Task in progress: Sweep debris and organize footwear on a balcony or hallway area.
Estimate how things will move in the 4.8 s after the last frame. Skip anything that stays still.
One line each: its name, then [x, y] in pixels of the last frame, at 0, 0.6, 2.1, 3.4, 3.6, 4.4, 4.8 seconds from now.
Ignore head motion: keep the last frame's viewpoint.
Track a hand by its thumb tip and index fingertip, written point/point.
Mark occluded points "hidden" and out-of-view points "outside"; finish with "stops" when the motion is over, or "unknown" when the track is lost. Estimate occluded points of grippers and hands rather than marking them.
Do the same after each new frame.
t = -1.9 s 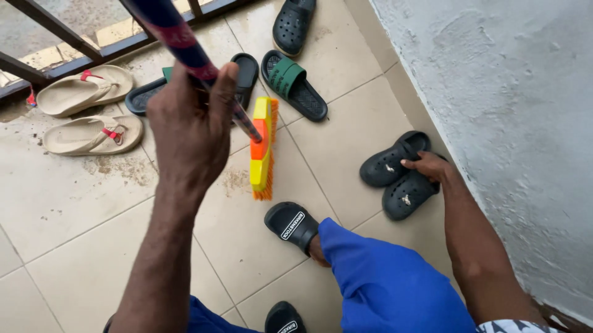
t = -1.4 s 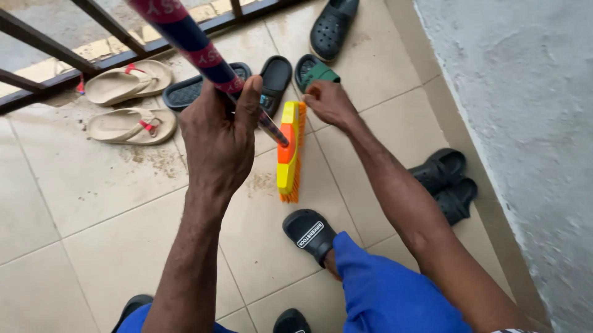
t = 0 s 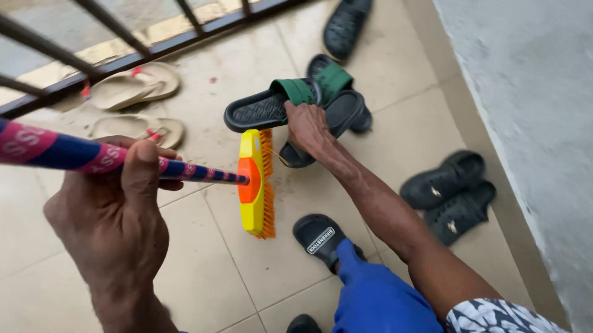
yellow and orange broom with striped handle: [171, 169] [407, 102] [294, 65] [388, 104] [394, 113] [125, 173] [43, 215]
black slide with green strap: [273, 104] [477, 150] [454, 157] stops
black slide with coloured lettering: [334, 120] [538, 206] [522, 230] stops
black slide with green strap: [334, 80] [334, 80] [334, 80] [491, 175] [489, 182] [358, 185] [358, 185]
black perforated clog: [346, 27] [346, 27] [371, 55] [546, 179] [544, 184] [519, 205] [519, 205]
left hand: [149, 139]/[145, 143] [442, 111]/[416, 114] [325, 68]/[309, 80] [419, 103]/[397, 112] [423, 117]/[401, 123] [144, 159]/[150, 168] [60, 195]/[75, 202]
right hand: [294, 120]/[291, 105] [458, 159]/[462, 152] [353, 56]/[356, 42] [512, 178]/[513, 168] [513, 189]/[520, 177] [247, 115]/[243, 103] [140, 125]/[133, 99]

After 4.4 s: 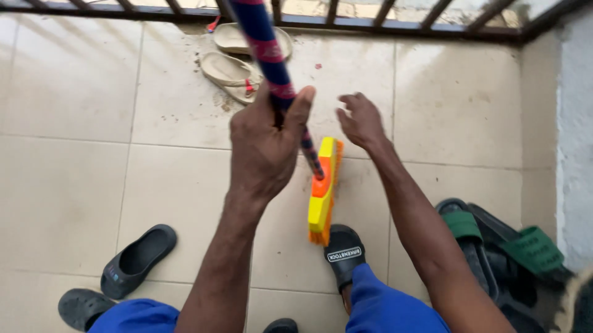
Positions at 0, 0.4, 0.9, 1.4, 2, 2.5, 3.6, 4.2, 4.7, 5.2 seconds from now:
yellow and orange broom with striped handle: [283, 97] [203, 98] [199, 98] [199, 77] [307, 61] [472, 85] [470, 99] outside hidden hidden
pair of beige flip-flops: [236, 60] [236, 60] [250, 77] [256, 84] [368, 80] [542, 255] [537, 294] stops
left hand: [310, 93]/[296, 105] [228, 90]/[223, 102] [220, 88]/[218, 107] [223, 67]/[221, 84] [339, 58]/[322, 76] [511, 97]/[472, 104] [502, 115]/[469, 121] [581, 71]/[520, 87] unknown
right hand: [340, 111]/[341, 100] [245, 76]/[251, 54] [253, 81]/[253, 70] [261, 88]/[263, 77] [367, 97]/[375, 86] [518, 247]/[533, 249] [470, 170]/[483, 167] unknown

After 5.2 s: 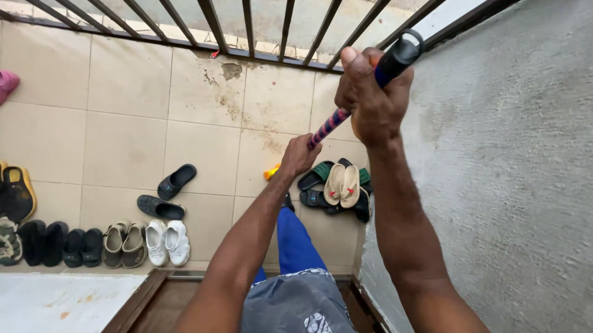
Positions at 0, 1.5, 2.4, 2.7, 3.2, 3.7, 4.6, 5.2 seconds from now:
yellow and orange broom with striped handle: [327, 127] [314, 93] [245, 65] [271, 53] [268, 16] [261, 40] [296, 28] [328, 20]
left hand: [320, 145]/[314, 145] [306, 102]/[302, 102] [250, 86]/[251, 86] [276, 74]/[278, 77] [269, 45]/[277, 39] [252, 55]/[256, 55] [285, 54]/[287, 55] [313, 50]/[315, 52]
right hand: [353, 54]/[362, 91] [358, 40]/[359, 67] outside outside/[318, 5] outside outside/[304, 16] outside outside

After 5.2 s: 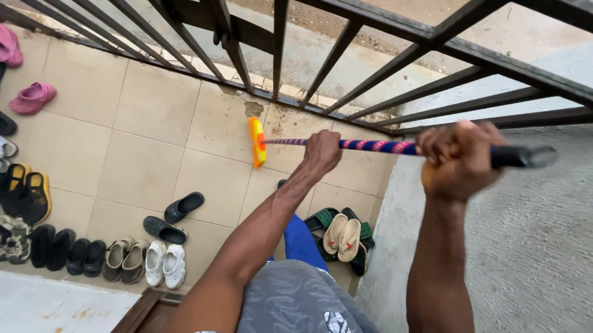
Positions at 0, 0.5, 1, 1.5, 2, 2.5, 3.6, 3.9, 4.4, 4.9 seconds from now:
yellow and orange broom with striped handle: [350, 144] [341, 138] [368, 139] [359, 125] [388, 157] [388, 152] [507, 213] [501, 223] [498, 204] [464, 181]
left hand: [333, 144]/[334, 144] [335, 134]/[333, 131] [360, 143]/[353, 137] [348, 129]/[346, 122] [376, 164]/[375, 157] [373, 148]/[364, 143] [455, 202]/[453, 193] [452, 217]/[451, 208] [457, 192]/[455, 186] [426, 176]/[426, 172]
right hand: [464, 124]/[461, 153] [372, 148]/[384, 168] [427, 118]/[437, 142] [391, 126]/[402, 145] [460, 140]/[449, 169] [476, 178]/[459, 195] outside outside outside outside

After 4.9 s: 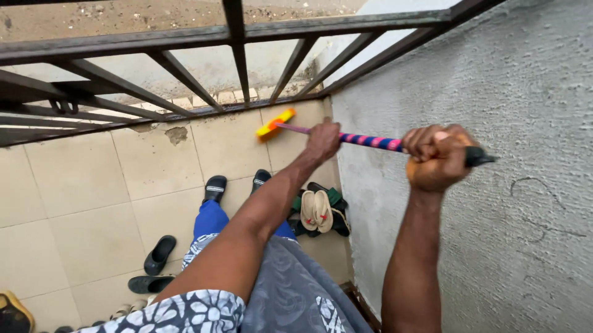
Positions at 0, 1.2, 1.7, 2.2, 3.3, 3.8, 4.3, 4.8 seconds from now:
yellow and orange broom with striped handle: [350, 138] [165, 190] [143, 242] [119, 298] [168, 314] [102, 299] [215, 273] [200, 237]
left hand: [335, 138]/[334, 134] [206, 181]/[203, 169] [191, 205]/[191, 196] [195, 251]/[197, 217] [173, 238]/[180, 219] [223, 242]/[235, 204] [236, 262]/[242, 253] [228, 215]/[230, 206]
right hand: [441, 138]/[442, 154] [119, 233]/[133, 255] outside [186, 317]/[189, 331] outside outside [209, 303]/[196, 319] [187, 332]/outside

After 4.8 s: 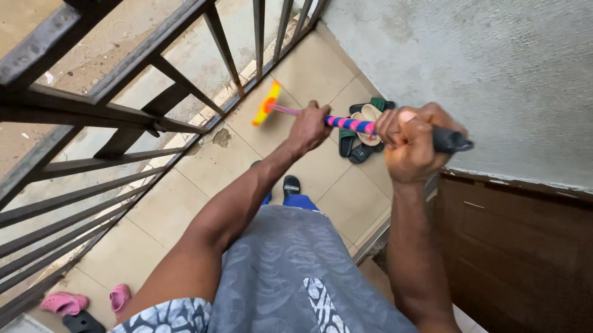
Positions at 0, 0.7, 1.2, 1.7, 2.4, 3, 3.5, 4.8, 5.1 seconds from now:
yellow and orange broom with striped handle: [339, 122] [373, 79] [419, 50] [429, 19] outside outside outside [526, 255] [547, 300]
left hand: [332, 123]/[328, 117] [356, 91]/[352, 89] [400, 73]/[397, 67] [398, 40]/[394, 36] [388, 10]/[384, 8] [420, 40]/[417, 38] outside [470, 246]/[467, 236] [487, 284]/[488, 276]
right hand: [411, 117]/[414, 134] [446, 43]/[448, 63] outside/[481, 8] outside outside outside outside outside outside

